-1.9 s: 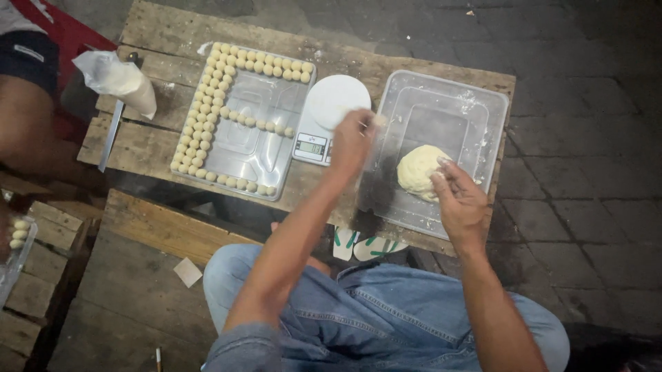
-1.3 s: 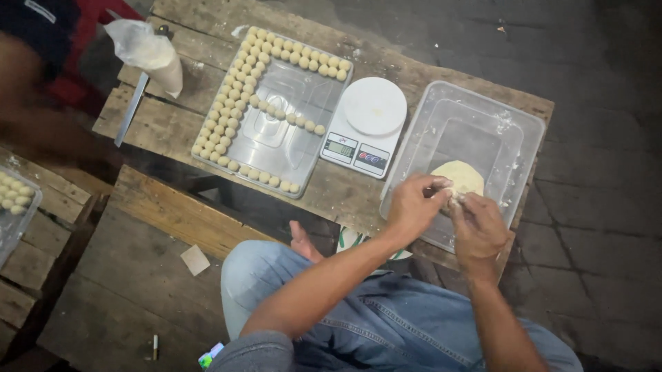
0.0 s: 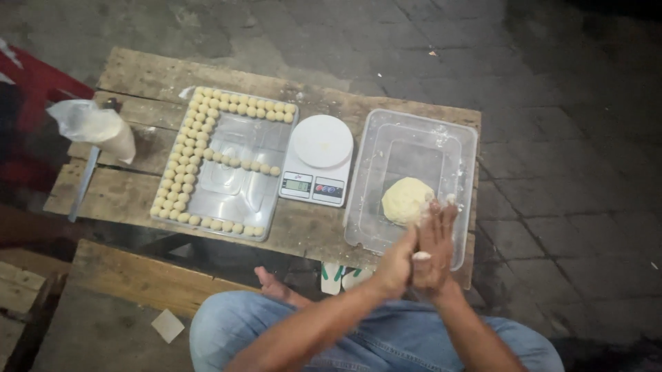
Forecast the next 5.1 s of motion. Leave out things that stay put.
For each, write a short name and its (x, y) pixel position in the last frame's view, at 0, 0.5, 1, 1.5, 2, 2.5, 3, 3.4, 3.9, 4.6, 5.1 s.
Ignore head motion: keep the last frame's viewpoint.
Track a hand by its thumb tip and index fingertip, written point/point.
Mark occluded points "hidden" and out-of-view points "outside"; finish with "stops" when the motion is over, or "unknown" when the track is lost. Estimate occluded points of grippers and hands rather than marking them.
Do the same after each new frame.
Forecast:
small yellow dough ball: hidden hidden hidden hidden hidden (344, 172) (196, 122) (253, 147) (269, 143) (284, 131) (292, 127)
left hand: (406, 224)/(428, 213) (405, 229)/(415, 193) (416, 241)/(432, 240) (407, 213)/(410, 191) (413, 216)/(428, 216) (360, 172)/(355, 161) (206, 122)/(193, 114) (257, 154)/(249, 136) (271, 148)/(266, 135) (282, 134)/(282, 122) (361, 201)/(357, 173)
right hand: (410, 259)/(413, 215) (397, 279)/(390, 229) (426, 248)/(427, 203) (397, 263)/(403, 215) (413, 247)/(416, 197) (452, 230)/(438, 186) (452, 223)/(433, 186) (446, 222)/(430, 190) (448, 222)/(431, 191) (442, 215)/(436, 190) (429, 213)/(439, 194)

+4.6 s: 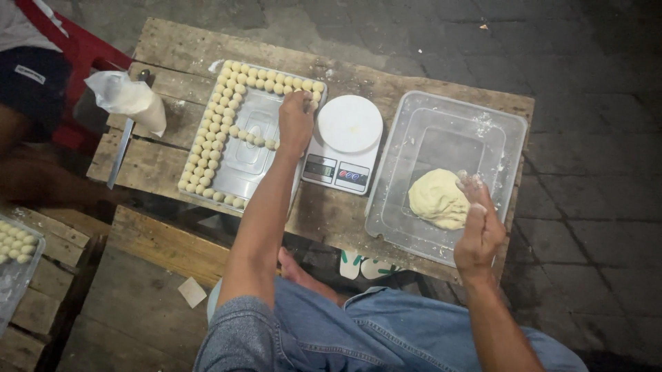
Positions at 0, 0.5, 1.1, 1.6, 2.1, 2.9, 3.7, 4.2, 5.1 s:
small yellow dough ball: hidden hidden hidden (484, 200) (455, 210) (364, 122) (368, 127) (439, 196) (444, 195)
left hand: (311, 108)/(311, 95) (390, 185)/(388, 155) (433, 250)/(444, 236) (431, 250)/(442, 232) (456, 213)/(437, 199) (362, 123)/(361, 118) (369, 135)/(363, 128) (437, 201)/(432, 193) (438, 187)/(430, 184)
right hand: (480, 208)/(476, 179) (464, 203)/(477, 183) (459, 204)/(468, 193) (473, 204)/(489, 195) (489, 191)/(482, 174) (489, 193)/(488, 172) (461, 191)/(464, 177) (434, 206)/(442, 194) (443, 205)/(449, 195)

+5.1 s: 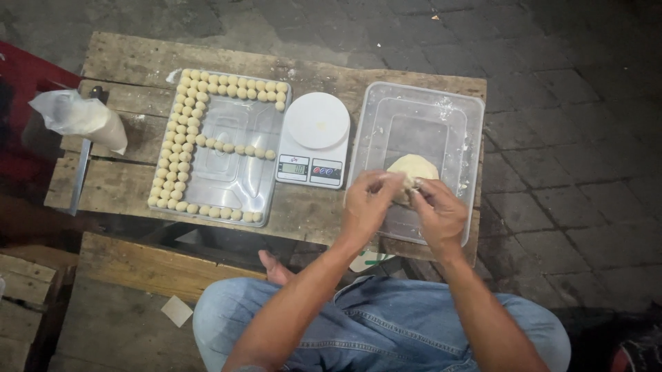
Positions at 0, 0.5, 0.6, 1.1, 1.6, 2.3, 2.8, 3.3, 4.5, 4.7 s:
small yellow dough ball: (409, 183) hidden hidden hidden hidden hidden (406, 205) (323, 139) (276, 115) (277, 115)
left hand: (401, 176)/(395, 174) (400, 197)/(411, 196) (423, 198)/(440, 205) (401, 196)/(428, 192) (413, 190)/(436, 185) (424, 223)/(424, 212) (411, 204)/(414, 190) (340, 138)/(330, 131) (276, 116)/(269, 104) (278, 116)/(268, 101)
right hand: (409, 194)/(414, 183) (405, 214)/(402, 181) (417, 210)/(417, 176) (399, 258)/(404, 204) (431, 239)/(443, 188) (414, 230)/(415, 187) (439, 199)/(443, 161) (458, 186)/(452, 156) (451, 180)/(448, 160) (446, 175)/(450, 160)

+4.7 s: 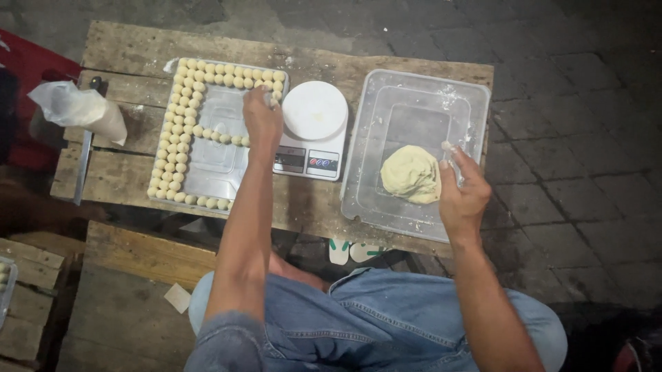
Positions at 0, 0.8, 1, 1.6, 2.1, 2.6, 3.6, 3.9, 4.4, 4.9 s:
small yellow dough piece: hidden hidden hidden hidden (429, 170) (439, 176) (380, 152) (316, 108) stops
left hand: (275, 104)/(264, 88) (401, 230)/(404, 212) (399, 229)/(403, 212) (403, 224)/(402, 210) (402, 223)/(397, 211) (402, 223)/(398, 209) (383, 157)/(379, 151) (328, 109)/(321, 100) (319, 110)/(311, 101) (391, 227)/(388, 219)
right hand: (444, 163)/(449, 147) (416, 175)/(420, 164) (419, 176)/(422, 165) (421, 179)/(425, 167) (422, 180)/(436, 169) (435, 181)/(445, 172) (425, 167)/(437, 143) (447, 159)/(451, 144) (439, 158)/(443, 146) (438, 164)/(450, 162)

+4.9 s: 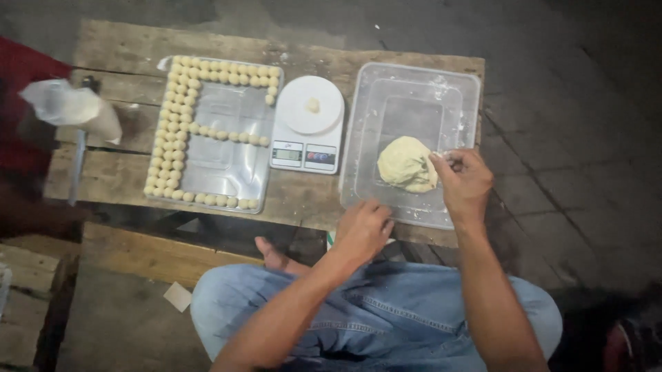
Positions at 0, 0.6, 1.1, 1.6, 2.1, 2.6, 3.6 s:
small yellow dough piece: (312, 105) (312, 105) (312, 105) (312, 105) (312, 97) (349, 124) (402, 158)
left hand: (390, 222)/(386, 215) (389, 219)/(390, 216) (398, 207)/(392, 199) (374, 165)/(366, 161) (314, 102)/(303, 91) (345, 132)/(341, 124) (399, 170)/(393, 145)
right hand: (433, 158)/(445, 156) (415, 165)/(420, 159) (415, 165)/(409, 163) (407, 169)/(387, 165) (419, 159)/(402, 160) (394, 173)/(399, 155) (410, 163)/(409, 158)

